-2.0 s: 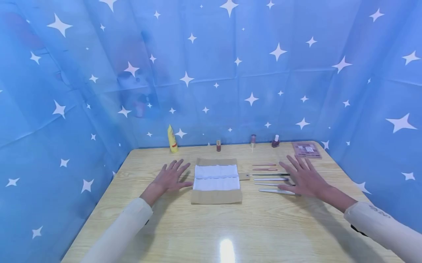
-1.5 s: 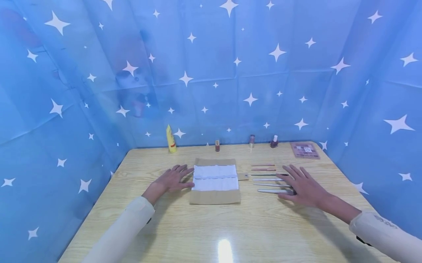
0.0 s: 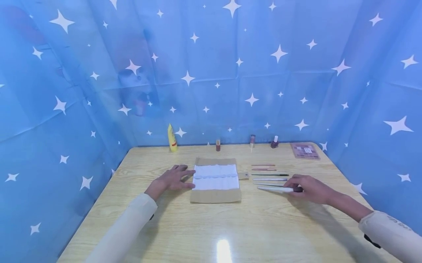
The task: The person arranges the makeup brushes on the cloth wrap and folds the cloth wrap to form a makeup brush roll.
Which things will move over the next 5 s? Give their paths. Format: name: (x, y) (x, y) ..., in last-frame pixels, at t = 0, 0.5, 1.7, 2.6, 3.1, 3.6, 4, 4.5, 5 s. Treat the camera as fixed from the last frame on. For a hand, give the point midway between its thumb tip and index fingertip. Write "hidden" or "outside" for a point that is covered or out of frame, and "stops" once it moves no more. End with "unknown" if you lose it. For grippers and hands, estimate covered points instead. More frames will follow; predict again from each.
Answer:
large white powder brush: (280, 189) (279, 173) (248, 159) (224, 155) (212, 159) (204, 158) (198, 159) (198, 162) (198, 167)
right hand: (292, 191) (287, 174) (255, 148) (231, 146) (218, 148) (209, 148) (204, 149) (203, 153) (204, 159)

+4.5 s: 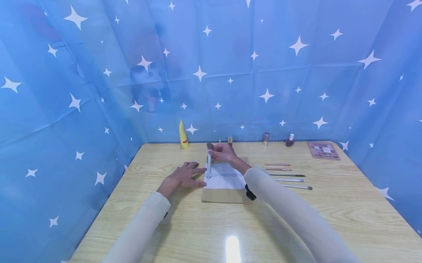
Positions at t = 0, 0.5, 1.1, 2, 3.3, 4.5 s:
large white powder brush: (209, 160) (210, 166) (210, 171) (208, 178) stops
right hand: (215, 151) (216, 157) (217, 163) (217, 174) (236, 169) (285, 170)

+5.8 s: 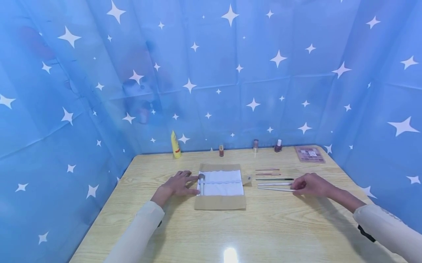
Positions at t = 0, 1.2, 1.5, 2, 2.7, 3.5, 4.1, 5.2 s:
slim silver brush with dark bristles: (278, 190) (273, 177) (266, 171) (253, 168) (234, 165) (217, 166) (211, 164) (211, 171)
right hand: (298, 193) (283, 165) (274, 160) (258, 152) (239, 152) (224, 153) (217, 150) (218, 159)

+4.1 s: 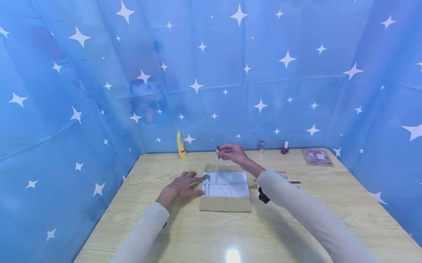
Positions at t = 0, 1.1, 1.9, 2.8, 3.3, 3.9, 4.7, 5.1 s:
slim silver brush with dark bristles: (217, 165) (217, 172) (216, 181) (217, 184) stops
right hand: (223, 152) (224, 161) (221, 171) (223, 178) (227, 179) (241, 177) (270, 169) (287, 171)

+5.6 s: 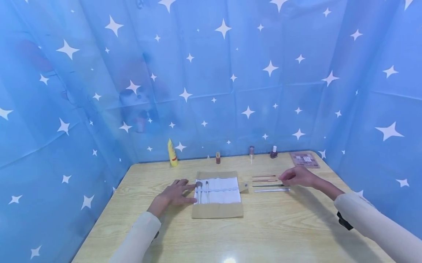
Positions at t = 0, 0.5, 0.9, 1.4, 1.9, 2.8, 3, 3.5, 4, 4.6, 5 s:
thin white makeup brush: (272, 191) (272, 191) (272, 190) (272, 189) (268, 184) (252, 174) (247, 173) (236, 170) (226, 170) (218, 170) (216, 172)
right hand: (287, 181) (290, 187) (290, 190) (290, 188) (284, 176) (259, 163) (254, 161) (241, 157) (231, 156) (223, 158) (221, 161)

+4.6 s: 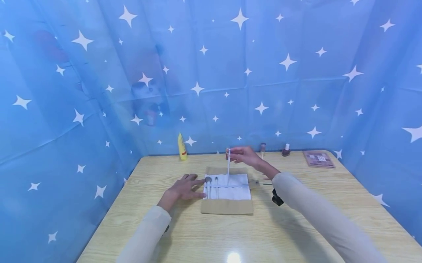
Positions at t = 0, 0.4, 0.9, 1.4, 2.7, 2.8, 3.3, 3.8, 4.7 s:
thin white makeup brush: (229, 166) (227, 169) (227, 173) (226, 177) (227, 188) stops
right hand: (234, 154) (232, 157) (233, 162) (232, 167) (234, 182) (234, 182) (237, 181) (249, 178) (277, 174)

